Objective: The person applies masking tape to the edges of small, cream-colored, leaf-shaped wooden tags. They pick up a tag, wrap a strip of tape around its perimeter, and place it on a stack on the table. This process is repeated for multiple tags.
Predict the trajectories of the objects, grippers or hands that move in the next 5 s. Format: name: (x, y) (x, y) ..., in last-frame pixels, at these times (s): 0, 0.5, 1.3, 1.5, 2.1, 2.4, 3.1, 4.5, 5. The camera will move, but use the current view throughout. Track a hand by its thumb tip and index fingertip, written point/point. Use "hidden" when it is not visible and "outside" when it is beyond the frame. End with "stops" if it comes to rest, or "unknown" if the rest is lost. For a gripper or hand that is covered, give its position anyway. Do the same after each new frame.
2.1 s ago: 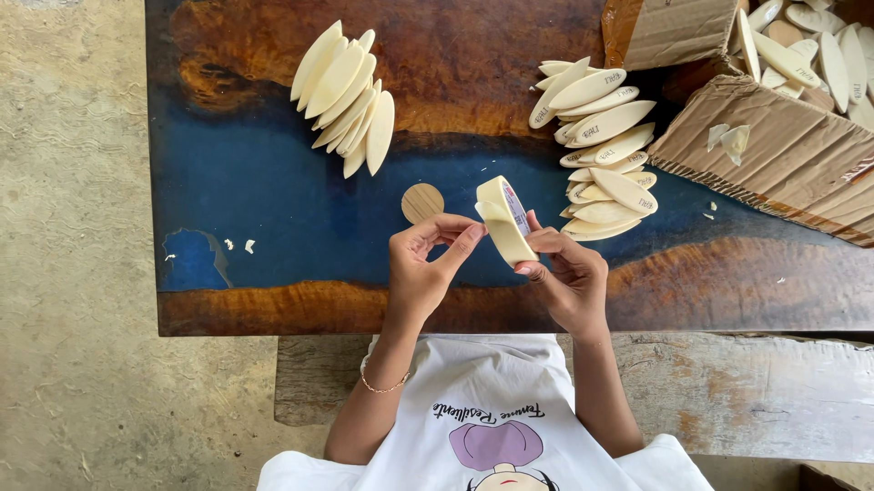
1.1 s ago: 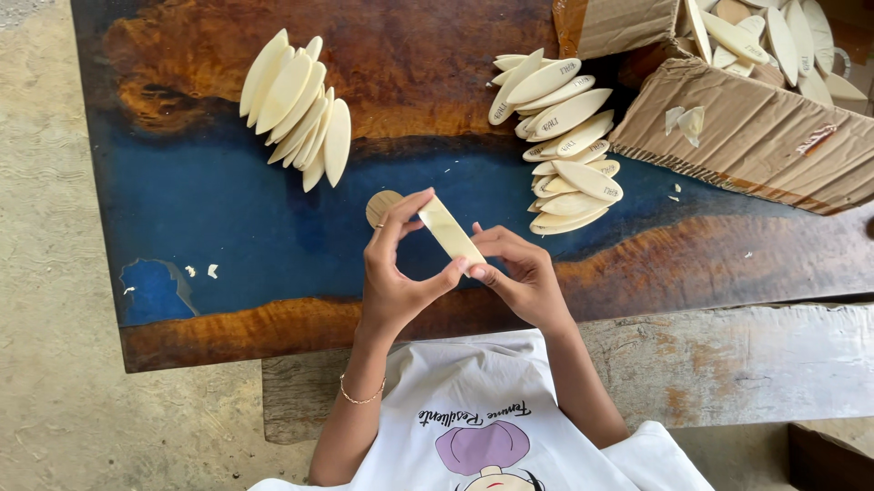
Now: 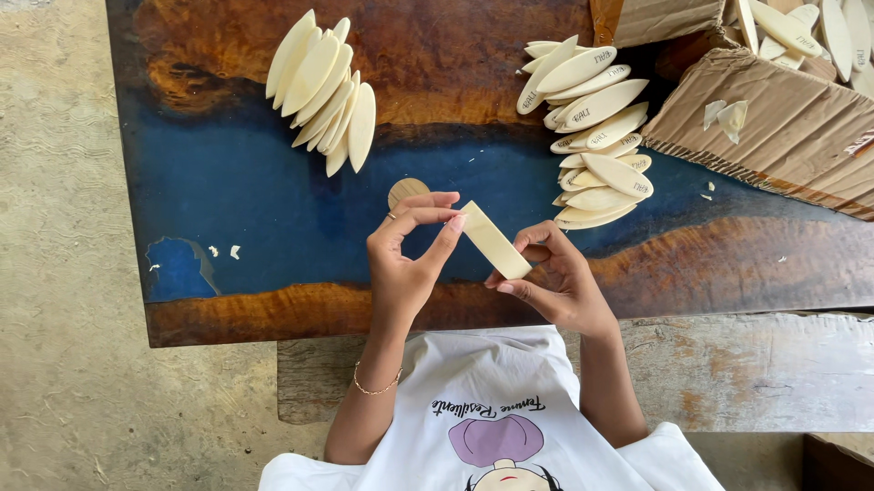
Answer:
roll of masking tape: (494, 241) (488, 241) (505, 259) (504, 267) (577, 285) (583, 272) (516, 259) (523, 269) (525, 270)
cream leaf-shaped wooden tag: (617, 175) (617, 175) (617, 175) (617, 175) (622, 176) (546, 170) (492, 214) (518, 224) (523, 230)
left hand: (460, 220)/(462, 213) (469, 223)/(465, 225) (499, 256)/(500, 253) (518, 268)/(504, 211) (617, 169)/(648, 166) (545, 168)/(545, 133) (495, 214)/(489, 191) (503, 233)/(517, 204) (510, 244)/(525, 216)
right hand: (499, 287)/(511, 256) (480, 277)/(488, 259) (514, 264)/(507, 253) (519, 264)/(512, 253) (577, 295)/(576, 286) (575, 272)/(572, 260) (511, 255)/(524, 242) (518, 237)/(524, 257) (516, 236)/(527, 258)

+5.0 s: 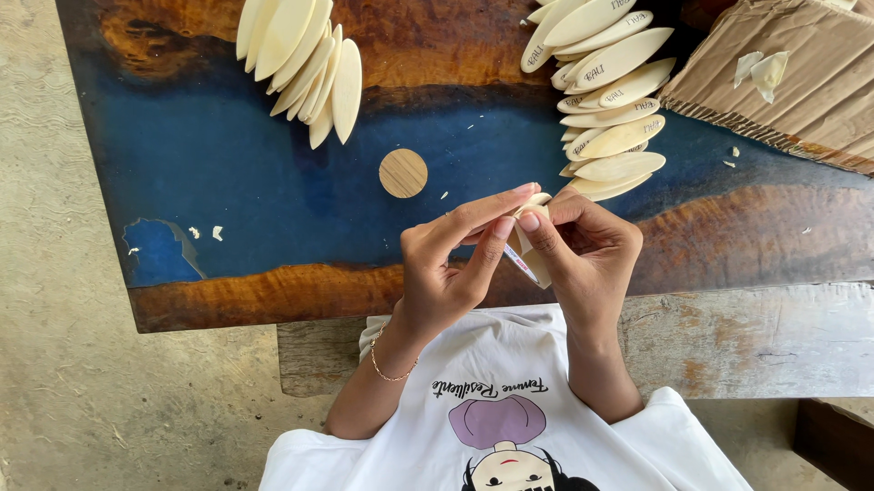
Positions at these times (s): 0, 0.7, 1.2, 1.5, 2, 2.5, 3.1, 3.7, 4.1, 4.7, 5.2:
cream leaf-shaped wooden tag: (529, 206) (527, 204) (528, 206) (526, 207) (522, 207) (523, 207) (524, 213) (528, 212) (528, 214) (517, 204) (495, 187)
left hand: (513, 224)/(531, 193) (508, 219)/(524, 191) (510, 220)/(525, 194) (508, 219)/(519, 197) (487, 223)/(508, 202) (500, 220)/(517, 198) (498, 217)/(515, 199) (504, 221)/(520, 200) (505, 220)/(521, 202) (493, 209)/(507, 183) (456, 184)/(472, 163)
right hand: (520, 212)/(532, 237) (518, 216)/(532, 239) (514, 218)/(529, 237) (509, 221)/(524, 238) (504, 224)/(522, 238) (505, 220)/(520, 235) (511, 228)/(522, 243) (505, 230)/(524, 245) (508, 232)/(524, 245) (501, 236)/(513, 228) (504, 247)/(525, 199)

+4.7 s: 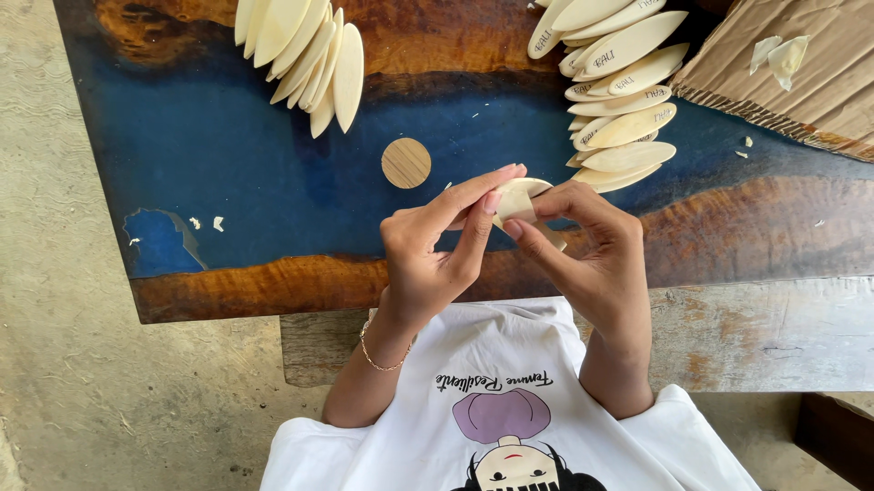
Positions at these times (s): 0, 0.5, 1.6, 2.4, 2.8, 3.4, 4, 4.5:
roll of masking tape: (538, 232) (526, 243) (546, 225) (560, 223) (555, 222) (564, 120) (553, 56) (546, 56)
cream leaf-shaped wooden tag: (522, 194) (499, 174) (498, 171) (503, 165) (489, 157) (483, 65) (461, 46) (464, 47)
left hand: (496, 199)/(511, 172) (458, 173)/(475, 151) (458, 173)/(465, 139) (461, 166)/(456, 149) (449, 162)/(444, 145) (433, 78)/(426, 60) (420, 45)/(419, 34) (419, 44)/(417, 35)
right hand: (505, 227)/(517, 219) (507, 238)/(530, 189) (513, 212)/(522, 194) (525, 223)/(527, 197) (516, 233)/(505, 197) (534, 122)/(525, 81) (500, 50)/(524, 46) (496, 50)/(520, 51)

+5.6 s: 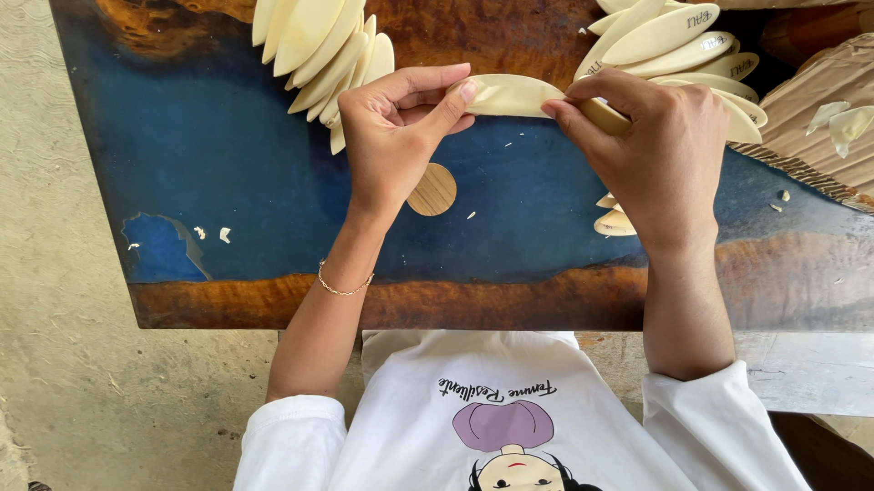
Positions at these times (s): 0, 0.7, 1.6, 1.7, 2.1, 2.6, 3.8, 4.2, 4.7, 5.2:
roll of masking tape: (599, 113) (596, 117) (594, 119) (595, 119) (593, 123) (591, 121) (607, 124) (611, 123) (618, 119) (611, 123)
left hand: (474, 89)/(469, 70) (474, 89)/(472, 81) (477, 94)/(475, 83) (477, 93)/(475, 82) (477, 93)/(475, 82) (479, 94)/(477, 83) (474, 93)/(486, 78) (478, 91)/(473, 45) (502, 111)/(502, 43) (502, 105)/(503, 48)

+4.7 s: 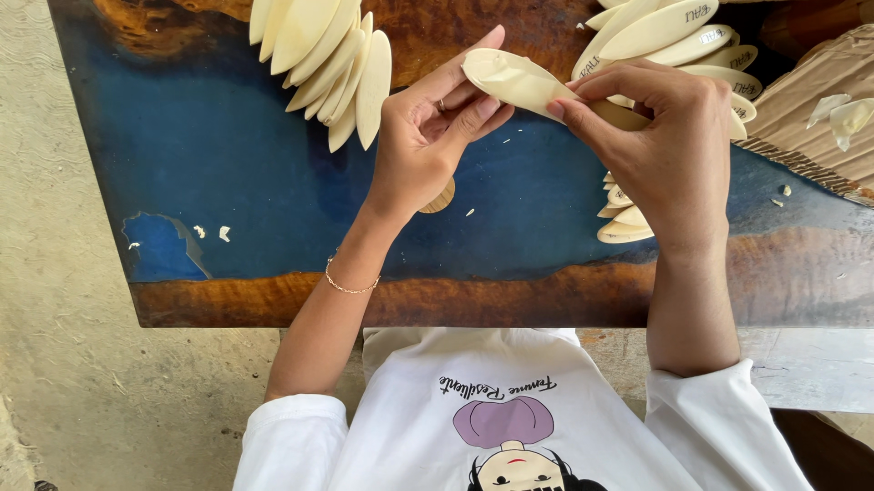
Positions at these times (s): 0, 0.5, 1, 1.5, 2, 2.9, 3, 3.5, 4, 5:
roll of masking tape: (613, 115) (606, 118) (597, 121) (592, 125) (591, 138) (536, 198) (537, 197) (535, 196) (544, 206) (541, 202)
cream leaf-shaped wooden tag: (519, 83) (519, 81) (515, 78) (512, 80) (515, 94) (496, 139) (498, 148) (509, 166) (514, 159) (514, 157)
left hand: (497, 107)/(496, 39) (497, 102)/(497, 45) (504, 101)/(503, 53) (495, 97)/(498, 57) (507, 115)/(512, 46) (487, 159)/(511, 97) (487, 164)/(514, 113) (493, 185)/(526, 130) (513, 183)/(526, 122) (516, 178)/(526, 119)
right hand: (550, 96)/(571, 106) (544, 104)/(569, 111) (538, 102)/(557, 112) (538, 104)/(554, 114) (530, 127)/(552, 129) (528, 156)/(523, 137) (527, 166)/(525, 139) (526, 188)/(529, 166) (518, 181)/(533, 170) (509, 169)/(538, 166)

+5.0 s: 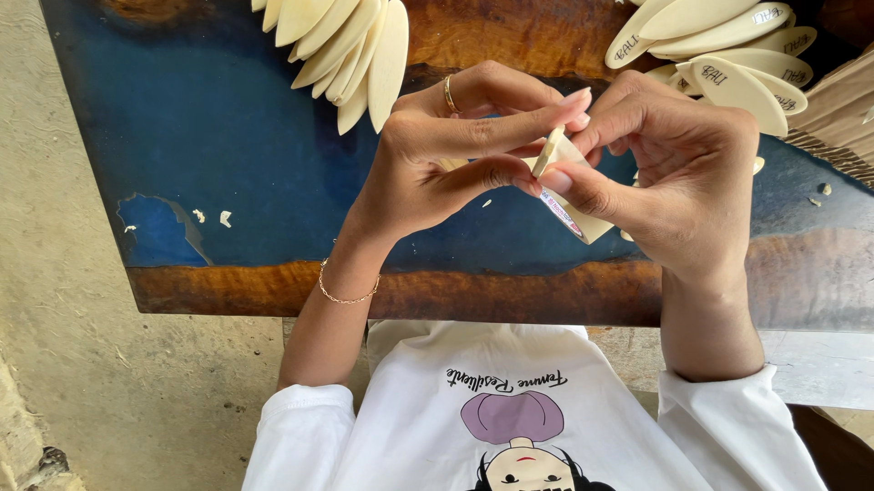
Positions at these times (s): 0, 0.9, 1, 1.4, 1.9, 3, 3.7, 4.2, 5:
roll of masking tape: (574, 200) (559, 217) (559, 217) (565, 217) (557, 226) (554, 203) stops
left hand: (550, 174)/(571, 110) (543, 171)/(568, 83) (541, 172)/(569, 88) (543, 179)/(568, 93) (554, 181)/(568, 86) (542, 157)/(560, 84) (544, 155)/(560, 81) (546, 156)/(561, 84) (547, 154)/(565, 87)
right hand: (540, 163)/(572, 160) (549, 158)/(564, 153) (547, 159)/(562, 151) (547, 164)/(565, 153) (546, 163)/(564, 153) (547, 174)/(560, 150) (543, 175)/(560, 148) (546, 173)/(563, 153) (545, 181)/(569, 133)

